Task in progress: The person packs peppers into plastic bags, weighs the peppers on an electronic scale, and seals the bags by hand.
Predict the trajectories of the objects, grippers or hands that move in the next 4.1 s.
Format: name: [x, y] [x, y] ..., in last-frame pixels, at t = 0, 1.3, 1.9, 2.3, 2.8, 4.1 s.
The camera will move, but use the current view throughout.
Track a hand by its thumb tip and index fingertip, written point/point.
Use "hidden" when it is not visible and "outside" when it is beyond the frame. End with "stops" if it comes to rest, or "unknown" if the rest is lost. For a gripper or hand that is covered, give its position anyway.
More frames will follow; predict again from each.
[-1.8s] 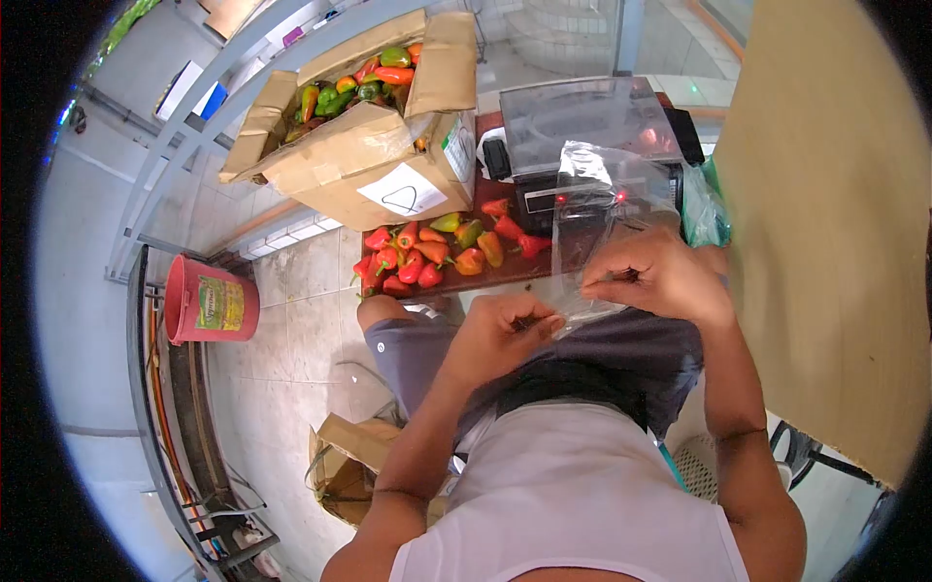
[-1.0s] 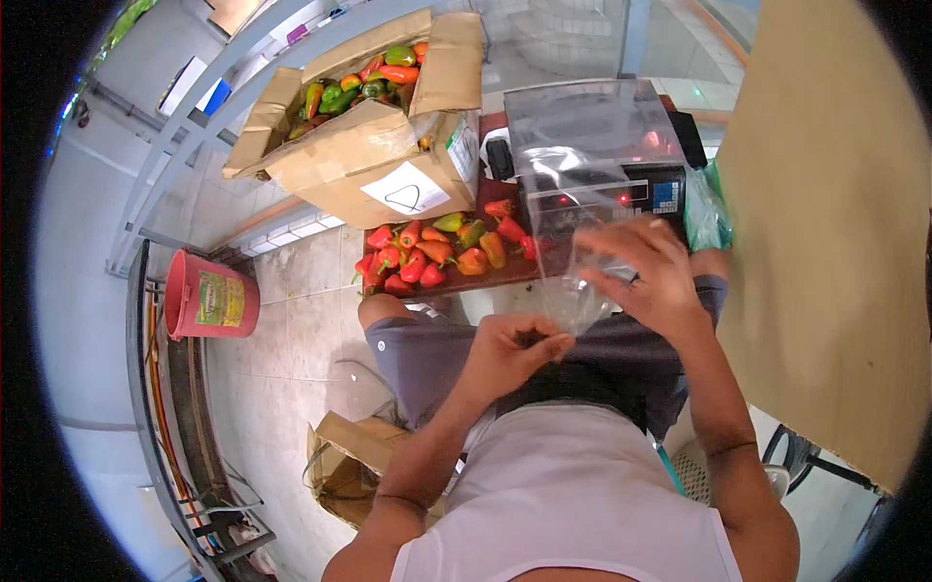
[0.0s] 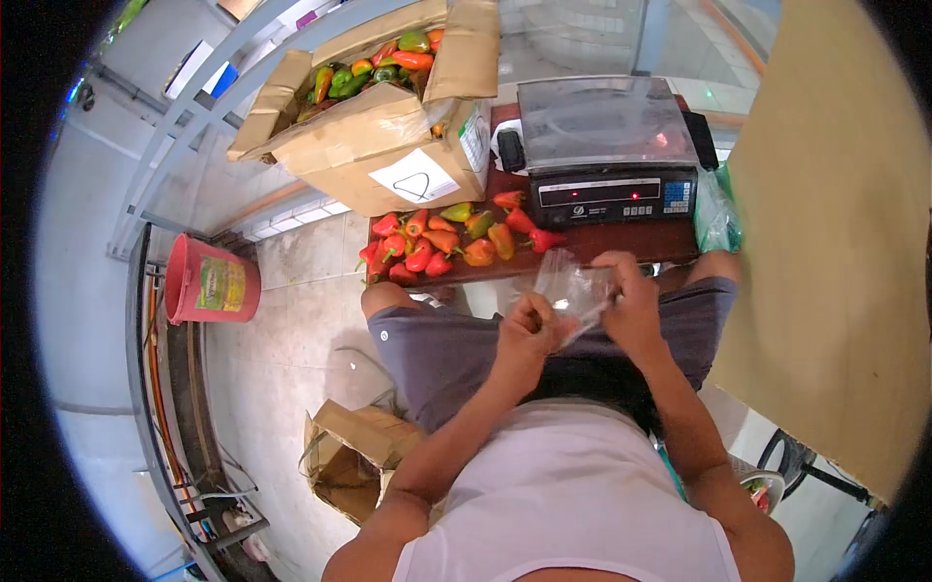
clear plastic bag: [571, 291] [554, 256] [656, 239] [654, 236] outside [384, 34]
cardboard box of peppers: [384, 113] [384, 113] [375, 108] [367, 116] [354, 115] [372, 139]
left hand: [567, 316]/[548, 323] [509, 278]/[505, 244] [389, 115]/[378, 114] [374, 176]/[371, 153] [371, 181]/[349, 130] [374, 224]/[400, 201]
right hand: [597, 283]/[601, 255] [614, 289]/[582, 261] [677, 274]/[684, 232] [674, 273]/[685, 228] [536, 20]/outside [397, 34]/[405, 25]

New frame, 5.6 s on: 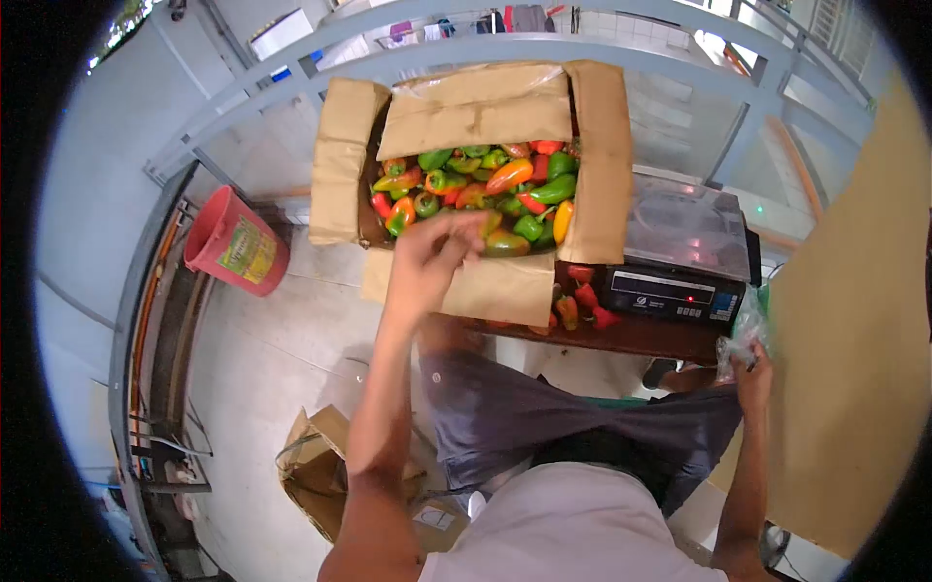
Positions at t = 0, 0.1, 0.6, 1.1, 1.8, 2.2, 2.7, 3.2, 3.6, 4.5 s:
clear plastic bag: [737, 351] [726, 363] [730, 350] [729, 351] [734, 352] [729, 350] [730, 350] [734, 348] [714, 340] [672, 339]
handful of three orange and green peppers: [513, 176] [517, 175] [548, 187] [546, 191] [689, 211] [691, 226] stops
yellow-orange pepper: [505, 243] [505, 243] [505, 243] [505, 243] [505, 243] [505, 243] [505, 243] [504, 247] [684, 291] [672, 241]
left hand: [473, 245]/[480, 217] [496, 211]/[501, 176] [565, 206]/[556, 179] [551, 210]/[558, 176] [687, 238]/[704, 220] [703, 259]/[713, 227] [506, 236]/[515, 218] [487, 257]/[496, 235] [680, 312]/[692, 274] [652, 348]/[670, 325]
right hand: [738, 359]/[749, 341] [732, 367]/[744, 349] [739, 359]/[748, 346] [738, 358]/[746, 346] [739, 358]/[750, 346] [736, 357]/[747, 344] [737, 356]/[745, 342] [740, 356]/[749, 342] [723, 360]/[731, 335] [682, 357]/[675, 342]

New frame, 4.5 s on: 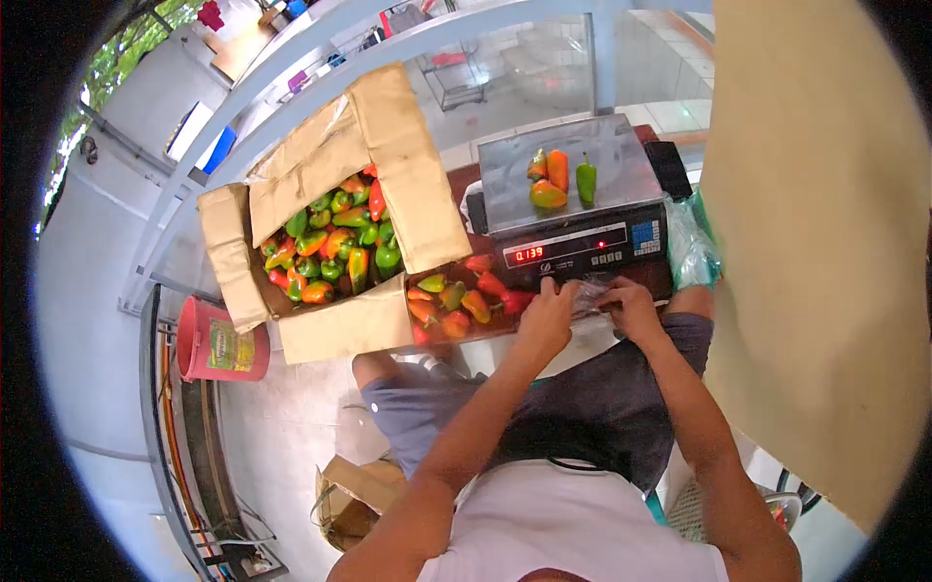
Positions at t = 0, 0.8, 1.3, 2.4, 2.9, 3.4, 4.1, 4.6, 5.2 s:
clear plastic bag: [588, 297] [582, 283] [580, 292] [578, 289] [582, 287] [601, 296] [601, 270] [613, 253] [606, 272]
yellow-orange pepper: [548, 195] [548, 195] [548, 195] [548, 195] [545, 199] [594, 273] hidden hidden hidden
green pepper: hidden [379, 261] [510, 180] [517, 196] [556, 245] [597, 300] [592, 259] [615, 244] [615, 273]
left hand: [564, 315]/[576, 284] [384, 264]/[377, 241] [514, 183]/[497, 164] [527, 152]/[508, 135] [555, 210]/[525, 194] [595, 284]/[597, 264] [591, 269]/[592, 239] [572, 239]/[602, 198] [581, 235]/[589, 221]
right hand: [611, 311]/[596, 297] [599, 301]/[593, 287] [599, 301]/[590, 283] [598, 292]/[589, 279] [603, 293]/[601, 270] [609, 311]/[616, 267] [601, 292]/[613, 251] [644, 249]/[638, 234] [648, 277]/[631, 255]

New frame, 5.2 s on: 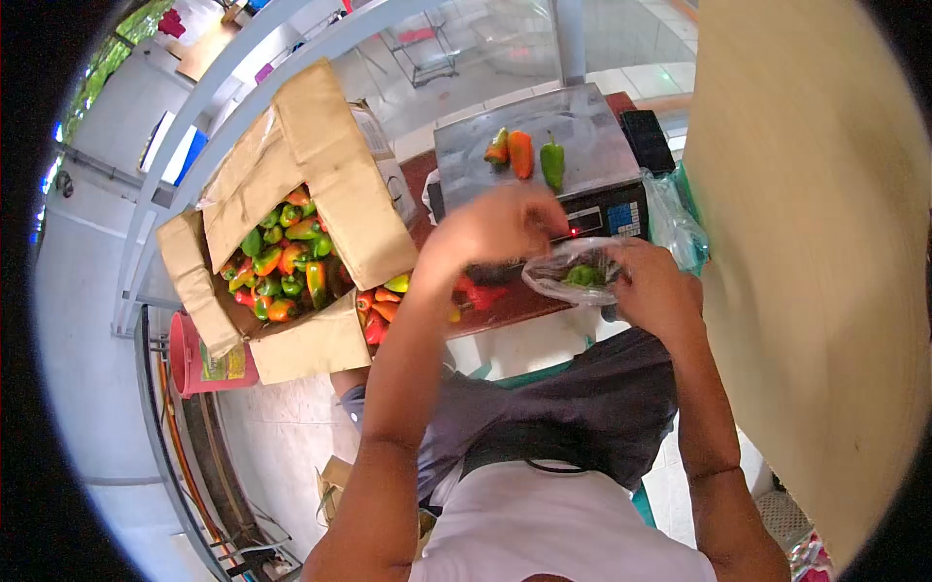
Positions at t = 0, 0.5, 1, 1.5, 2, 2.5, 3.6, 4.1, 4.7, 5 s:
clear plastic bag: [575, 274] [581, 250] [602, 252] [588, 249] [537, 301] [534, 268] [547, 434] [514, 361] [478, 292] [510, 481]
handful of three orange and green peppers: [523, 154] [527, 164] [584, 236] [573, 282] [493, 356] [518, 304] [560, 424] [503, 370] [469, 299] [505, 477]
green pepper: [584, 275] [590, 254] hidden hidden hidden hidden hidden hidden hidden hidden
left hand: [542, 236]/[552, 217] [544, 161]/[522, 143] [592, 198]/[610, 208] [543, 237]/[553, 225] [536, 321]/[528, 293] [526, 203]/[492, 202] [521, 387]/[524, 378] [439, 351]/[441, 342] [458, 367]/[466, 366] [482, 390]/[488, 381]
right hand: [623, 278]/[604, 252] [599, 268]/[594, 212] [598, 252]/[594, 191] [625, 257]/[629, 188] [555, 336]/[534, 206] [520, 285]/[521, 275] [547, 378]/[541, 374] [500, 337]/[504, 325] [510, 317]/[542, 246] [522, 475]/[412, 366]

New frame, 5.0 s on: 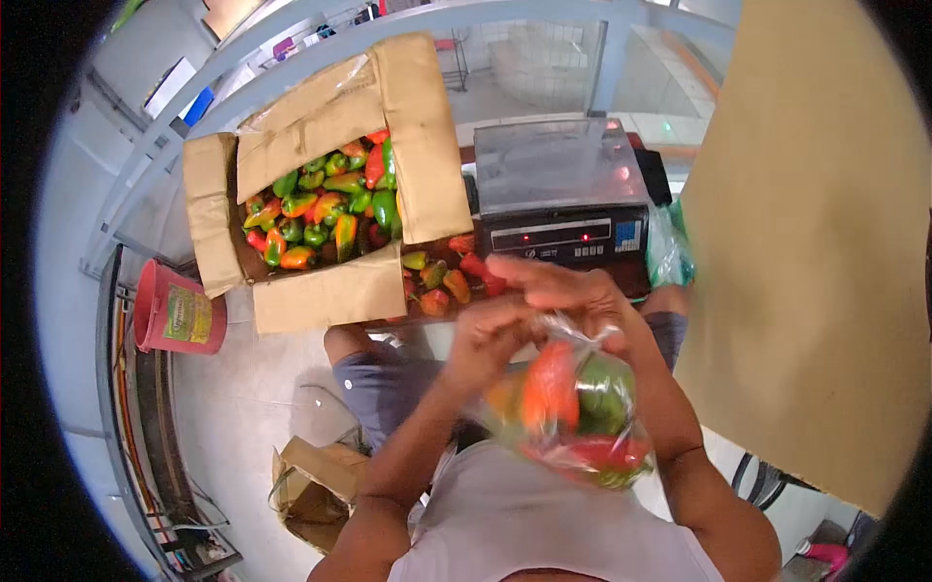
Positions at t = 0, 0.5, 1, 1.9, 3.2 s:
clear plastic bag: [568, 407] [549, 313] [559, 278] [527, 321] [581, 284]
large plywood board: [808, 262] [808, 262] [808, 262] [808, 262] [829, 269]
left hand: [537, 331]/[540, 326] [548, 286]/[552, 294] [570, 311]/[569, 295] [519, 329]/[518, 288] [771, 84]/[757, 86]
right hand: [616, 364]/[520, 275] [572, 304]/[574, 287] [576, 293]/[571, 294] [540, 354]/[545, 337] [752, 442]/[755, 432]

